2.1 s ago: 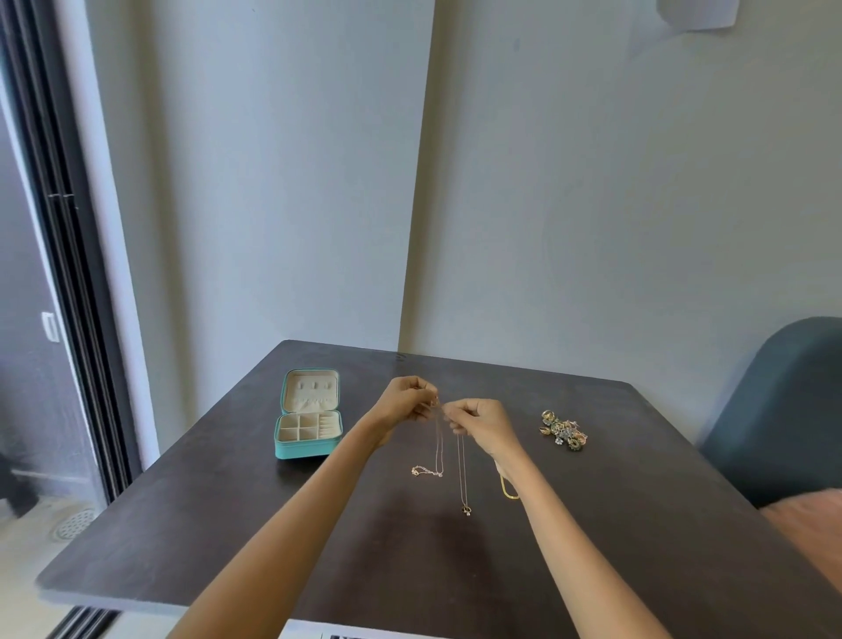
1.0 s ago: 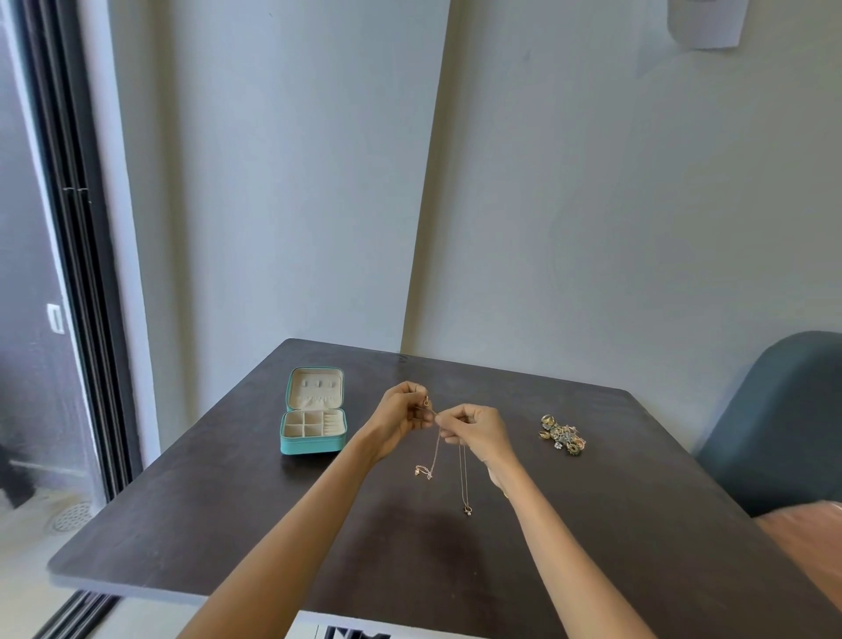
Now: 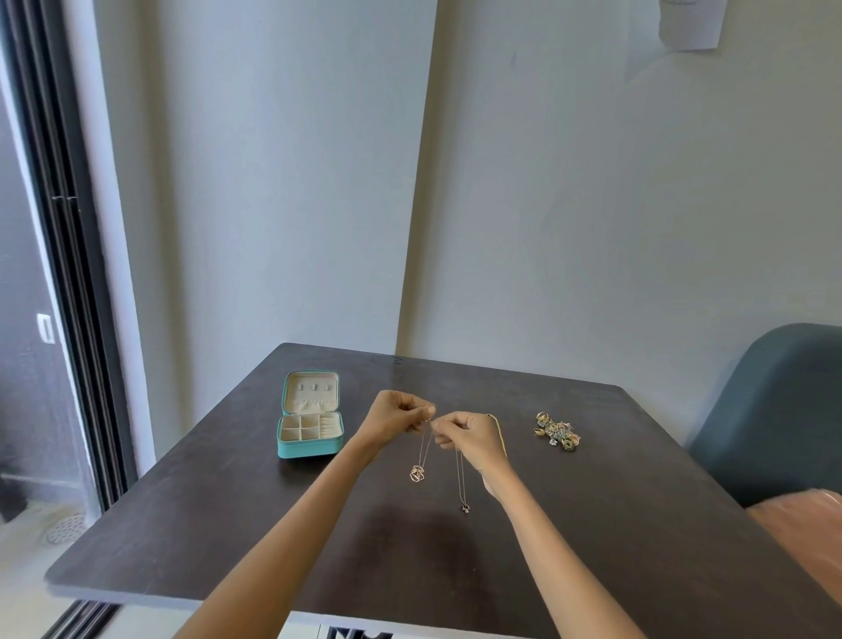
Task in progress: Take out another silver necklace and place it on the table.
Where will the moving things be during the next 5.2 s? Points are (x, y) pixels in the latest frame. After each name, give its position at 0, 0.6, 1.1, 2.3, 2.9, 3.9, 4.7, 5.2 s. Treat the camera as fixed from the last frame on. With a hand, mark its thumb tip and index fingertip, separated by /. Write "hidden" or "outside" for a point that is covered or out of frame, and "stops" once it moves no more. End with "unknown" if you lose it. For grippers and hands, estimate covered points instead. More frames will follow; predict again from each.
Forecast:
silver necklace with ring pendant: (422, 455) (432, 458) (436, 456) (411, 393) (425, 464) (460, 429) (456, 437) (448, 439)
left hand: (435, 410)/(435, 413) (428, 406)/(444, 408) (409, 355)/(408, 379) (441, 452)/(425, 463) (435, 463)/(429, 473) (417, 408)/(423, 405) (416, 410)/(421, 407) (418, 408)/(417, 409)
right hand: (439, 423)/(432, 430) (458, 402)/(464, 409) (463, 399)/(480, 429) (426, 408)/(413, 408) (435, 430)/(429, 429) (424, 477)/(423, 483) (448, 472)/(434, 486) (439, 486)/(426, 496)

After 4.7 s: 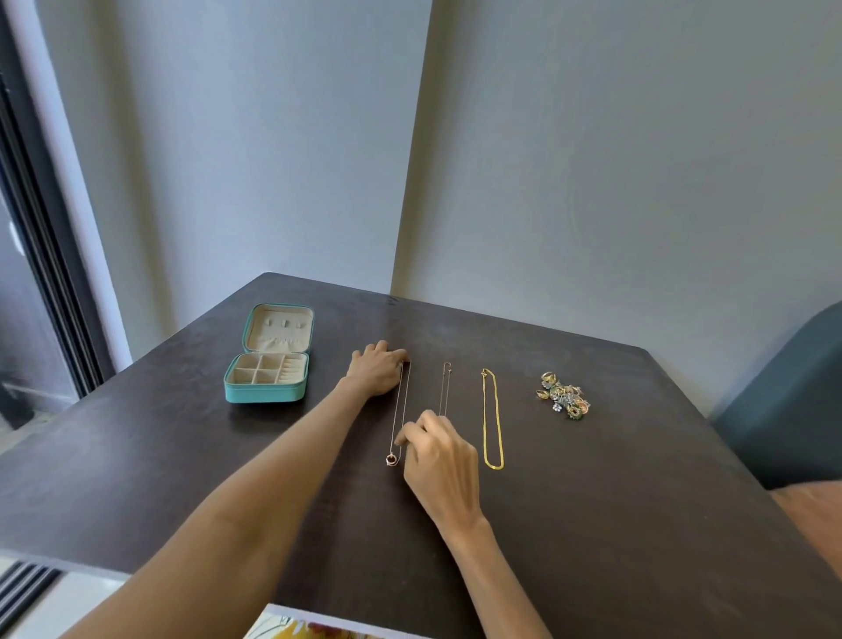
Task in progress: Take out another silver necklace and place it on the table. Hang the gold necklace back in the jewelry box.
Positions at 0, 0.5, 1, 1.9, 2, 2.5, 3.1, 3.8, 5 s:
silver necklace with ring pendant: (399, 414) (391, 416) (391, 416) (392, 410) (368, 420) stops
left hand: (399, 360)/(407, 357) (401, 358)/(402, 359) (400, 358)/(403, 358) (404, 361)/(408, 356) (403, 363)/(405, 353) (474, 352)/(480, 336) (489, 363)/(490, 367) (501, 367)/(501, 379) (497, 351)/(486, 390)
right hand: (419, 439)/(401, 453) (408, 453)/(390, 463) (406, 456)/(390, 470) (412, 445)/(383, 450) (423, 438)/(393, 435) (516, 405)/(503, 391) (493, 384)/(498, 383) (520, 387)/(512, 393) (502, 349)/(519, 388)

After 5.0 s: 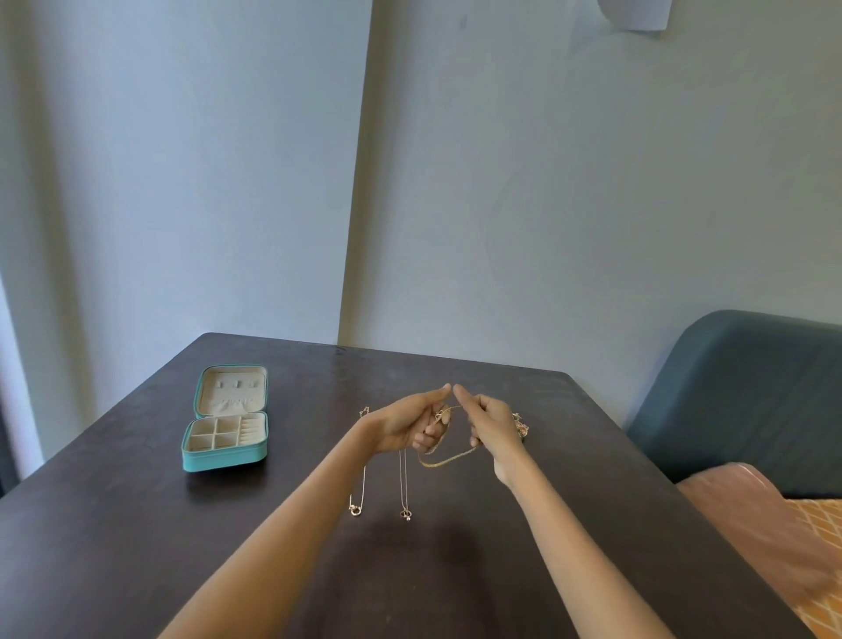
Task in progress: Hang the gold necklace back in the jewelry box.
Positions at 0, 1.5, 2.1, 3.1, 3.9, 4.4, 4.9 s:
gold chain necklace: (445, 440) (424, 449) (418, 455) (415, 451) (421, 435) (392, 410) (320, 408)
left hand: (450, 387)/(445, 424) (443, 413)/(440, 449) (436, 434)/(440, 456) (432, 418)/(426, 446) (422, 418)/(430, 420) (358, 386)/(365, 378) (221, 383)/(210, 363)
right hand: (454, 386)/(472, 418) (443, 440)/(445, 429) (441, 447)/(444, 441) (431, 442)/(425, 455) (437, 419)/(433, 428) (404, 390)/(400, 399) (341, 395)/(336, 403)

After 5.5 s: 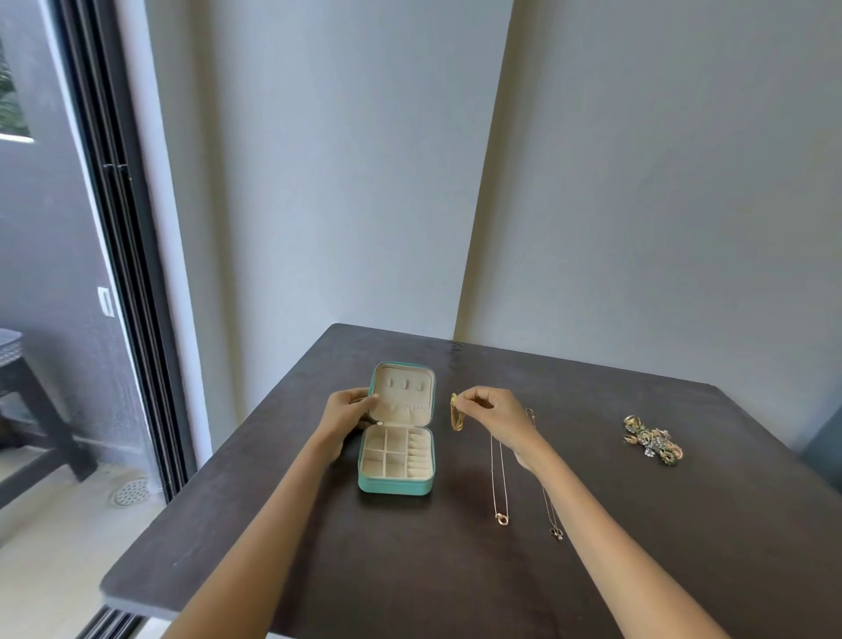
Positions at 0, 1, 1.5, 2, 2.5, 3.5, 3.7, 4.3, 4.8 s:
gold chain necklace: (457, 414) (436, 419) (432, 419) (431, 412) (434, 415) (431, 418) (431, 417) stops
teal jewelry box: (399, 431) (441, 462) (438, 463) (436, 462) (437, 464) (442, 468) (442, 467) (440, 460) (440, 455)
left hand: (378, 401)/(385, 397) (416, 420)/(424, 411) (416, 419)/(424, 410) (415, 420)/(424, 409) (418, 421)/(426, 410) (417, 424)/(423, 413) (418, 424)/(424, 413) (413, 421)/(417, 409) (412, 417)/(415, 404)
right hand: (456, 402)/(453, 412) (437, 394)/(441, 401) (434, 395)/(434, 399) (432, 402)/(440, 402) (441, 402)/(447, 402) (437, 415)/(444, 413) (436, 419)/(442, 410) (449, 415)/(443, 411) (444, 466)/(428, 444)

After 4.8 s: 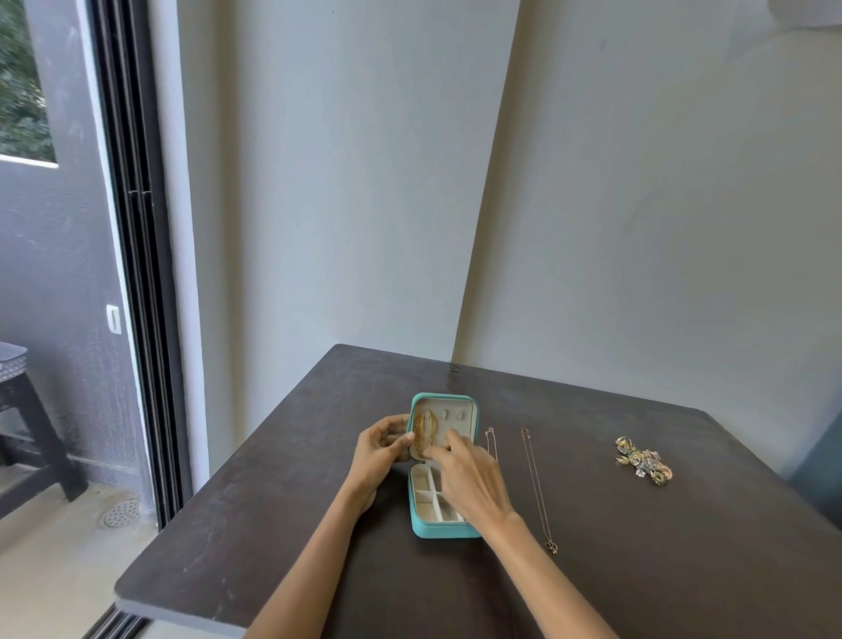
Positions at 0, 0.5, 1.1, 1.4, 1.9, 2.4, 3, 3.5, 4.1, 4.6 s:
right hand: (444, 482)/(428, 460) (445, 482)/(427, 453) (442, 453)/(439, 441) (431, 427)/(440, 431) (435, 424)/(445, 433) (431, 438)/(438, 437) (436, 460)/(427, 448) (437, 453)/(426, 446) (434, 455)/(428, 455) (433, 457)/(429, 462)

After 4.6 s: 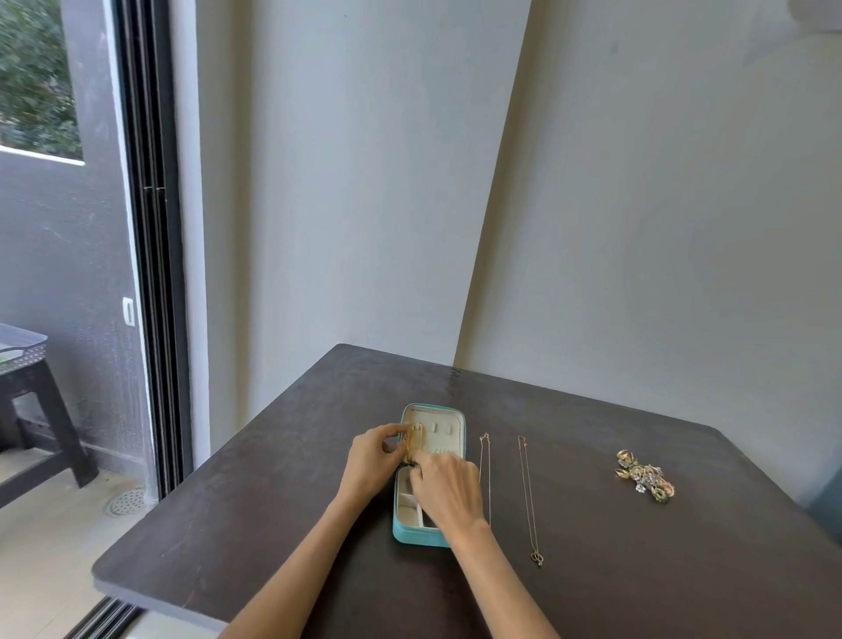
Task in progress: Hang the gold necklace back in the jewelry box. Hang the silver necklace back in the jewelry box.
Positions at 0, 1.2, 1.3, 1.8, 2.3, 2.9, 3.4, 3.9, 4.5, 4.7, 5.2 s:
thin silver necklace with small pendant: (529, 498) (529, 498) (529, 498) (529, 498) (529, 498) (529, 498) (529, 496) (544, 500) (609, 529) (568, 488) (576, 490)
left hand: (405, 439)/(409, 424) (400, 443)/(386, 418) (400, 444)/(386, 419) (398, 441)/(388, 421) (397, 444)/(392, 422) (479, 431)/(491, 424) (502, 430)/(518, 432) (542, 452)/(552, 433) (533, 382)/(536, 406) (518, 376)/(528, 389) (551, 426)/(560, 459)
right hand: (420, 458)/(418, 463) (421, 459)/(416, 444) (423, 455)/(418, 451) (461, 444)/(456, 432) (462, 457)/(464, 445) (539, 479)/(536, 493) (536, 472)/(549, 488) (565, 440)/(567, 447) (586, 446)/(586, 456) (566, 467)/(549, 473) (560, 413)/(567, 441)

